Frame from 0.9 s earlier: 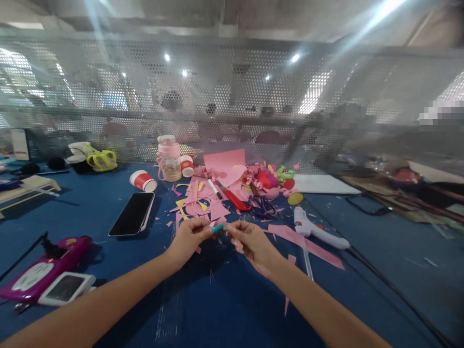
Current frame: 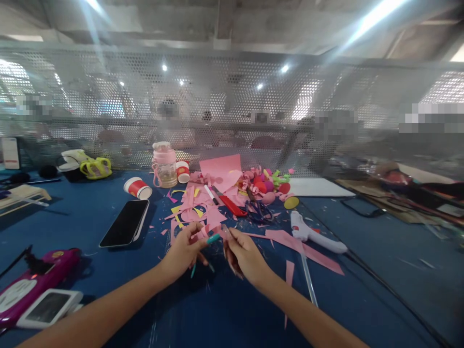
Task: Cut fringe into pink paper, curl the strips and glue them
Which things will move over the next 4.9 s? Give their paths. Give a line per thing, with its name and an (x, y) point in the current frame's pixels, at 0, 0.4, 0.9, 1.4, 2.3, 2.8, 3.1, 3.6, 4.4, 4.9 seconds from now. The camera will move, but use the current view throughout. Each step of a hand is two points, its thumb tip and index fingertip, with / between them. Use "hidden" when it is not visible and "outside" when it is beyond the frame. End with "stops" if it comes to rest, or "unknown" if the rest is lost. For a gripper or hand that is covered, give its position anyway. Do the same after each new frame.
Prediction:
long pink paper strip: (204, 232) (215, 233) (221, 243) (213, 243) (216, 237) (215, 240) (214, 242) (214, 243) (213, 245) (208, 242)
left hand: (214, 236)/(207, 234) (208, 239)/(206, 251) (215, 258)/(219, 242) (213, 247)/(207, 259) (215, 242)/(216, 242) (215, 245)/(211, 253) (215, 246)/(212, 254) (216, 247)/(209, 258) (214, 240)/(213, 251) (212, 242)/(213, 242)
right hand: (224, 229)/(225, 246) (224, 231)/(226, 252) (223, 232)/(226, 251) (220, 234)/(219, 258) (218, 236)/(220, 258) (219, 237)/(223, 260) (216, 238)/(221, 259) (216, 237)/(223, 262) (215, 238)/(218, 261) (216, 237)/(215, 265)

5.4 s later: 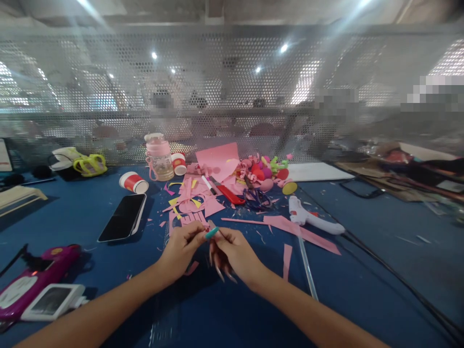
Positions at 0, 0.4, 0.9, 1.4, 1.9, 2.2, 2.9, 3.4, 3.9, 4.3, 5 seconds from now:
long pink paper strip: (206, 232) (205, 236) (206, 235) (206, 235) (181, 288) (182, 287) (181, 291) (178, 294) (173, 298) (165, 297) (165, 297)

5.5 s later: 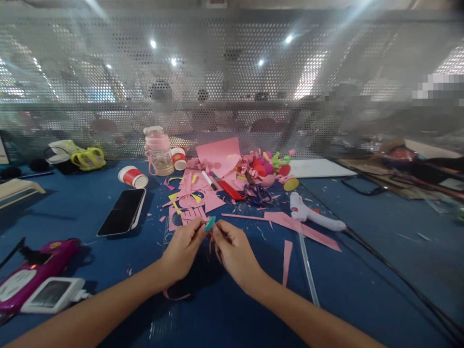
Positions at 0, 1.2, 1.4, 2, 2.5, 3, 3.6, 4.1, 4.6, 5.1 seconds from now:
long pink paper strip: (166, 294) (171, 295) (170, 295) (169, 293) (162, 293) (163, 296) (164, 295) (165, 296) (165, 294) (155, 288)
left hand: (210, 224)/(206, 237) (210, 222)/(207, 232) (210, 223)/(209, 231) (211, 226)/(210, 229) (207, 222)/(202, 235) (207, 221)/(205, 232) (206, 220)/(204, 229) (205, 220)/(202, 229) (197, 216)/(202, 227) (201, 214)/(205, 231)

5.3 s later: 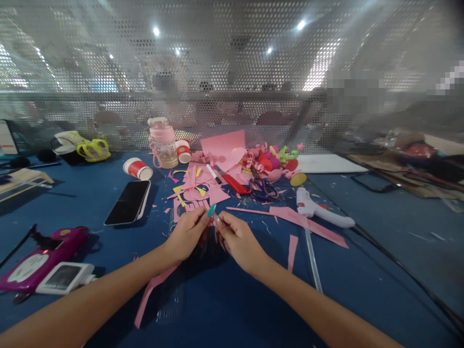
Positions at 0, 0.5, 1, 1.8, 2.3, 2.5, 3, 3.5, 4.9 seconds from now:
long pink paper strip: (157, 281) (168, 284) (169, 280) (167, 279) (167, 276) (166, 279) (167, 282) (173, 278) (175, 276)
left hand: (213, 213)/(209, 226) (215, 213)/(211, 223) (211, 210)/(209, 223) (214, 213)/(208, 226) (210, 209)/(206, 223) (209, 212)/(211, 214) (215, 218)/(212, 232) (215, 217)/(211, 233) (212, 218)/(206, 234)
right hand: (214, 218)/(219, 233) (213, 217)/(217, 232) (216, 215)/(221, 230) (216, 215)/(221, 233) (219, 214)/(222, 230) (223, 212)/(221, 231) (219, 211)/(224, 228) (220, 210)/(221, 228) (215, 221)/(219, 237)

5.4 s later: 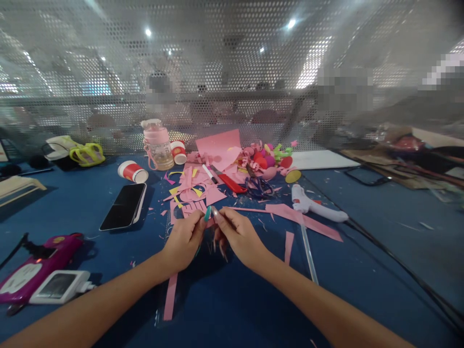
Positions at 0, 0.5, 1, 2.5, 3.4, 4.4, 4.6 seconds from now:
long pink paper strip: (173, 279) (173, 280) (173, 280) (181, 278) (190, 277) (195, 278) (195, 278)
left hand: (206, 218)/(203, 231) (206, 219)/(201, 232) (206, 219)/(200, 232) (213, 216)/(214, 214) (209, 210)/(213, 214) (209, 214)/(206, 228) (211, 216)/(205, 231)
right hand: (215, 215)/(215, 226) (214, 215)/(213, 227) (215, 212)/(218, 224) (223, 208)/(225, 221) (218, 212)/(221, 229) (214, 216)/(220, 234) (214, 215)/(219, 234)

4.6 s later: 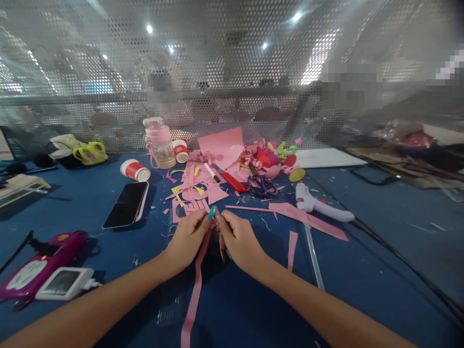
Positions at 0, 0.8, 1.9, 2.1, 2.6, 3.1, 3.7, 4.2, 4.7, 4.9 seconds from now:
long pink paper strip: (198, 277) (204, 277) (202, 279) (204, 279) (202, 278) (184, 284) (173, 281) stops
left hand: (213, 216)/(207, 230) (212, 214)/(214, 225) (208, 221)/(208, 233) (209, 217)/(210, 230) (216, 218)/(215, 233) (216, 222)/(215, 236) (210, 217)/(207, 232) stops
right hand: (217, 214)/(222, 233) (217, 215)/(223, 233) (212, 218)/(217, 235) (209, 218)/(216, 236) (217, 210)/(222, 229) (214, 215)/(217, 233) (210, 222)/(218, 234) (215, 218)/(214, 227) (215, 215)/(218, 226) (214, 216)/(220, 228)

